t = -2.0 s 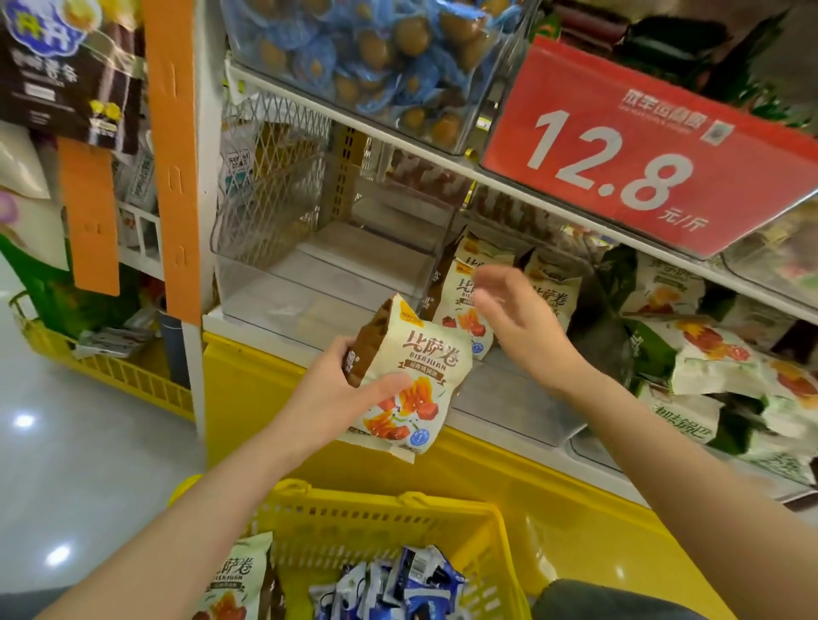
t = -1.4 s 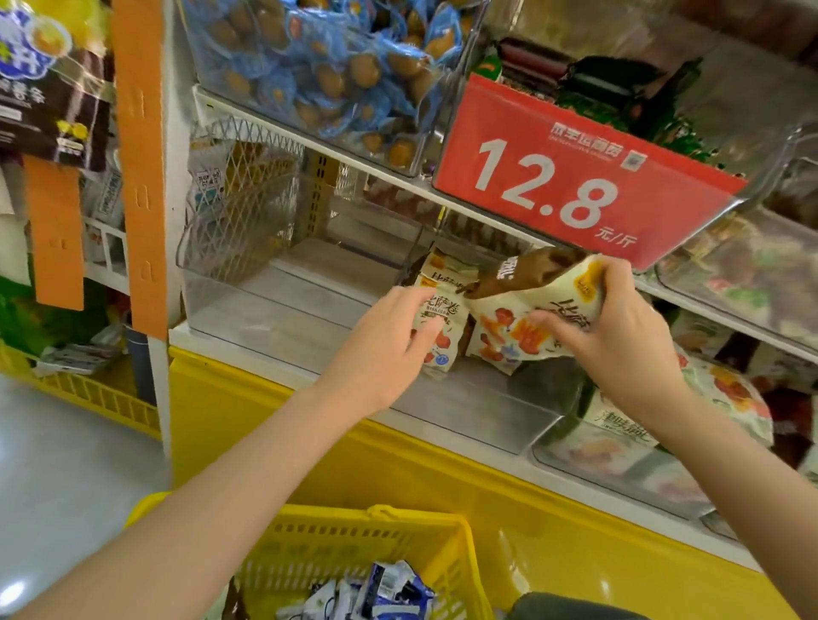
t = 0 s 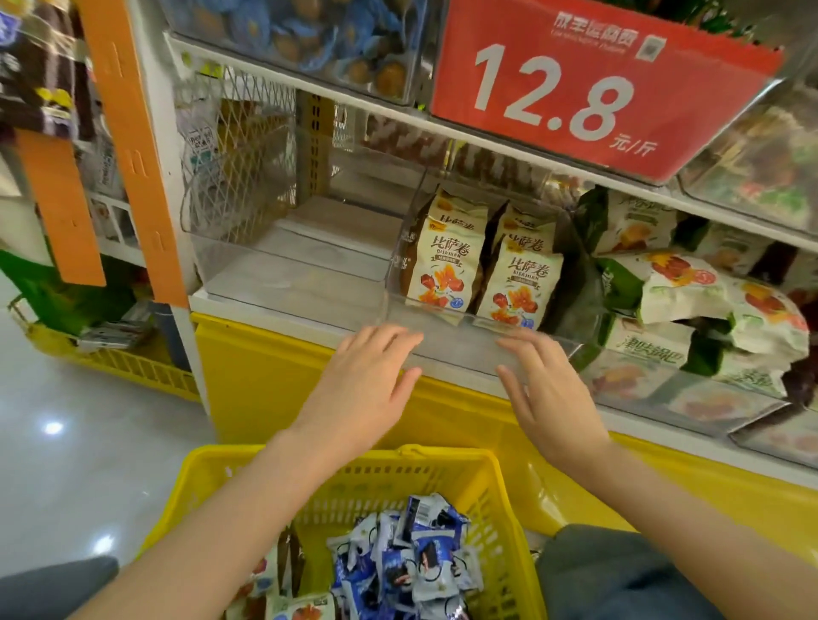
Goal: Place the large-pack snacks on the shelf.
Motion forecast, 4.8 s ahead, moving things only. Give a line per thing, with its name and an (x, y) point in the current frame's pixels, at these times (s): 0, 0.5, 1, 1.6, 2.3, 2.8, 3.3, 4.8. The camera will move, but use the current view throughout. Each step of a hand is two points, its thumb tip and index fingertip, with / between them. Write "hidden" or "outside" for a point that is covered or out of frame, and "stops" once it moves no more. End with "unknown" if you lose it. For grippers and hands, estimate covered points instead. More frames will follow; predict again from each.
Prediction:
cream and brown pizza-roll snack bag: (302, 610) (302, 610) outside (244, 584) (105, 509) (122, 498) (138, 520) (332, 291)
cream and brown pizza-roll snack bag: (262, 571) (262, 571) (262, 571) (262, 571) (262, 571) (244, 556) (237, 585) (445, 283)
left hand: (424, 362)/(428, 321) (144, 523)/(147, 508) (152, 549)/(155, 565) (244, 542)/(233, 500) (158, 514)/(115, 507) (167, 512)/(130, 501) (178, 523)/(135, 503) (353, 310)/(328, 288)
right hand: (495, 369)/(496, 341) (287, 562)/(295, 529) outside (264, 558)/(282, 508) (261, 543)/(293, 506) (238, 552)/(257, 547) (235, 575)/(260, 554) (439, 287)/(456, 251)

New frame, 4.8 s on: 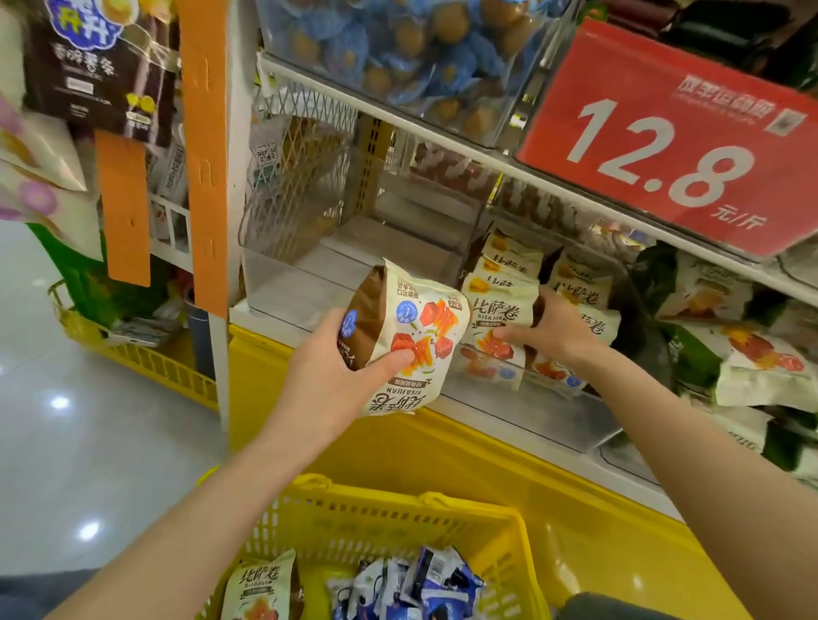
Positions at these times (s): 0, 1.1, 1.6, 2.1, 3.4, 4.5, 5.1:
cream and brown pizza-roll snack bag: (406, 340) (461, 387) (447, 468) (603, 371) (560, 382) stops
cream and brown pizza-roll snack bag: (496, 327) (485, 342) stops
cream and brown pizza-roll snack bag: (262, 593) (262, 593) (262, 593) (262, 593) (262, 593) (240, 611) (255, 554)
left hand: (412, 354)/(387, 327) (422, 408)/(415, 376) (470, 482)/(462, 422) (556, 358)/(538, 327) (387, 429)/(386, 415) (176, 548)/(170, 572) (223, 517)/(207, 501)
right hand: (490, 331)/(509, 294) (507, 385)/(504, 359) (468, 507)/(484, 398) (639, 384)/(658, 335) (469, 481)/(480, 438) (250, 602)/(264, 617) (302, 532)/(298, 530)

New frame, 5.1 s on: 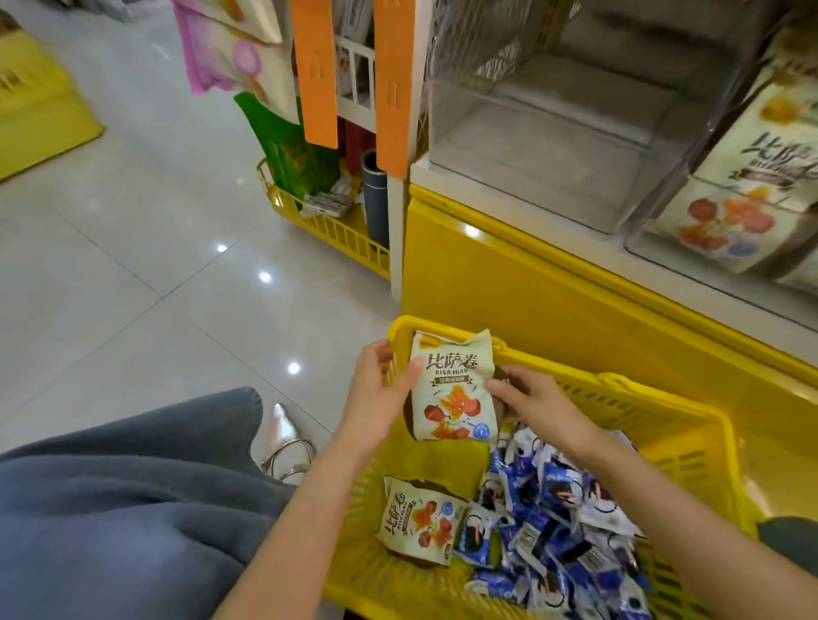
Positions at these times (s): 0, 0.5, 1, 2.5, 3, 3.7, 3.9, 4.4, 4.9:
cream and brown pizza-roll snack bag: (748, 185) (748, 185) (748, 185) (748, 185) (748, 185) (748, 185) (748, 185) (777, 171) outside
cream and brown pizza-roll snack bag: (451, 387) (405, 353) (401, 342) (759, 209) (810, 202) (779, 192) (796, 171) (793, 125) outside
cream and brown pizza-roll snack bag: (422, 522) (422, 522) (427, 525) outside outside outside outside stops
left hand: (420, 354)/(403, 341) (409, 354)/(387, 344) (402, 347)/(381, 340) (624, 207)/(560, 175) (678, 217)/(610, 187) (669, 217)/(608, 188) (672, 202)/(608, 176) (658, 185)/(600, 157) (686, 241)/(659, 174)
right hand: (483, 381)/(476, 380) (463, 401)/(447, 397) (408, 518)/(423, 479) outside outside outside outside (753, 154)/outside outside

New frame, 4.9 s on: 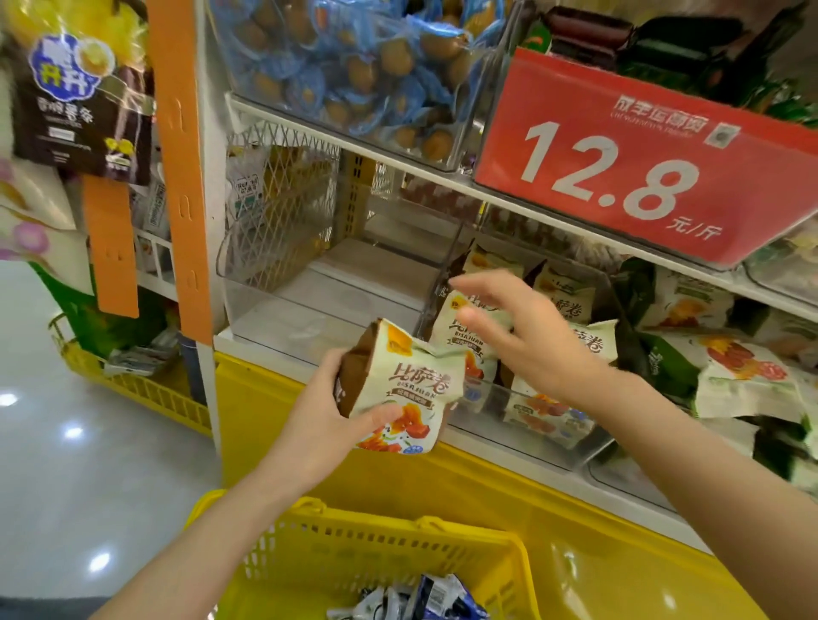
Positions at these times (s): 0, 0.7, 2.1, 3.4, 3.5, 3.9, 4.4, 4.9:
cream and brown pizza-roll snack bag: (465, 343) (465, 343) hidden (484, 307) (480, 310) stops
cream and brown pizza-roll snack bag: (401, 390) (491, 337) (469, 339) (474, 361) (471, 366) (470, 373) (463, 369) (463, 369)
left hand: (405, 411)/(378, 363) (438, 296)/(455, 271) (480, 274)/(482, 277) (473, 351)/(491, 307) (470, 362)/(488, 324) (471, 356)/(483, 333) (264, 527)/(270, 505) (193, 543)/(190, 557)
right hand: (454, 310)/(441, 275) (496, 348)/(495, 289) (450, 304)/(469, 281) (483, 285)/(487, 291) (482, 286)/(487, 293) (494, 322)/(500, 287) (424, 578)/(423, 549) outside/(431, 609)

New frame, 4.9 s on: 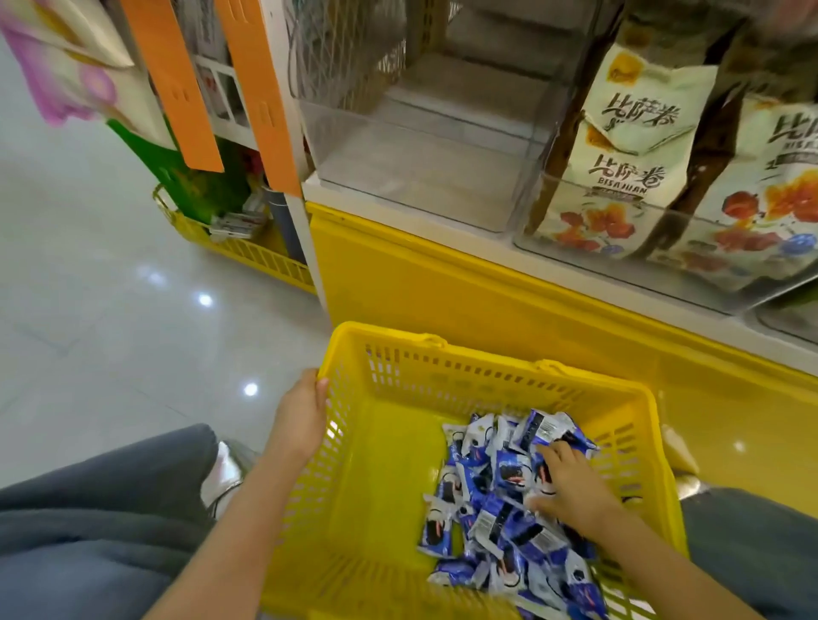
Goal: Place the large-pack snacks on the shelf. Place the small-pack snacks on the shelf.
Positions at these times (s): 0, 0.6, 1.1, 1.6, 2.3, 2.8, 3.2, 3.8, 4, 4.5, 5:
small blue and white cookie packet: (543, 470) (477, 437) (456, 464) (440, 483) (451, 493) (459, 492) (460, 482) (445, 349) (401, 249) (302, 129) (257, 124)
small blue and white cookie packet: hidden hidden hidden (540, 522) (457, 481) (467, 481) (464, 468) (456, 340) (415, 237) (322, 128) (272, 122)
small blue and white cookie packet: hidden hidden hidden hidden (533, 485) (556, 495) (561, 501) (577, 351) (555, 236) (444, 49) (418, 58)
left hand: (324, 376)/(323, 386) (457, 408)/(461, 397) (460, 448)/(447, 437) (451, 458)/(438, 456) (473, 482)/(460, 477) (487, 490)/(447, 467) (487, 476)/(459, 458) (470, 346)/(470, 324) (426, 237)/(432, 221) (333, 111)/(313, 95) (291, 116)/(261, 88)
right hand: (521, 492)/(533, 436) (483, 402)/(452, 426) (547, 487)/(562, 458) (530, 516)/(531, 501) (528, 490)/(528, 451) (554, 498)/(569, 462) (553, 521)/(575, 478) (574, 327)/(547, 347) (546, 221)/(537, 220) (437, 45)/(450, 65) (415, 62)/(429, 46)

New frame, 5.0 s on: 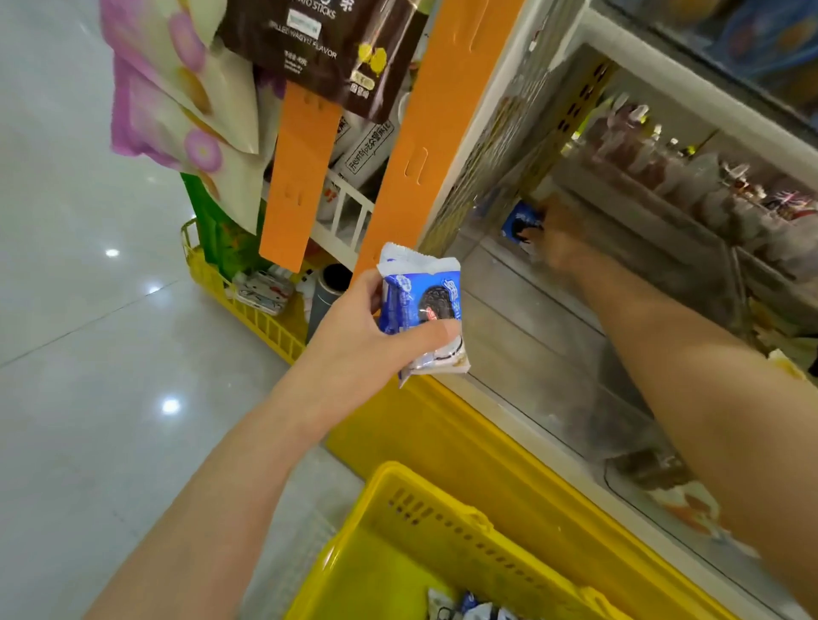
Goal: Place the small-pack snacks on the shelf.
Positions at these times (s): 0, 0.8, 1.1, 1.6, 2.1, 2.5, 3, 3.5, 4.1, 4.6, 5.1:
small blue and white cookie packet: (409, 311) (429, 327) (430, 352) (456, 334) (408, 278) (409, 278) (409, 276) (414, 278) (438, 308) (443, 281) (440, 272)
small blue and white cookie packet: (428, 316) (449, 335) (459, 346) (488, 339) (431, 287) (430, 282) (427, 280) (436, 281) (499, 278) (534, 243) (519, 235)
small blue and white cookie packet: (525, 228) (518, 227) (547, 284) (547, 284) (501, 254) (519, 232) (520, 225) (519, 219) (519, 219) (519, 219) hidden
left hand: (455, 320)/(428, 274) (476, 341)/(441, 285) (506, 360)/(448, 308) (523, 345)/(483, 274) (448, 280)/(417, 244) (450, 277)/(420, 241) (445, 276)/(419, 240) (456, 272)/(425, 240) (450, 265)/(450, 265) (445, 267)/(440, 243) (438, 252)/(438, 237)
right hand: (521, 229)/(535, 217) (522, 202)/(527, 197) (485, 325)/(472, 320) (540, 337)/(525, 318) (500, 274)/(512, 252) (521, 234)/(534, 228) (524, 221)/(531, 216) (533, 187)/(537, 186) (502, 287)/(488, 281) (532, 242)/(544, 236) (517, 237)/(531, 226)

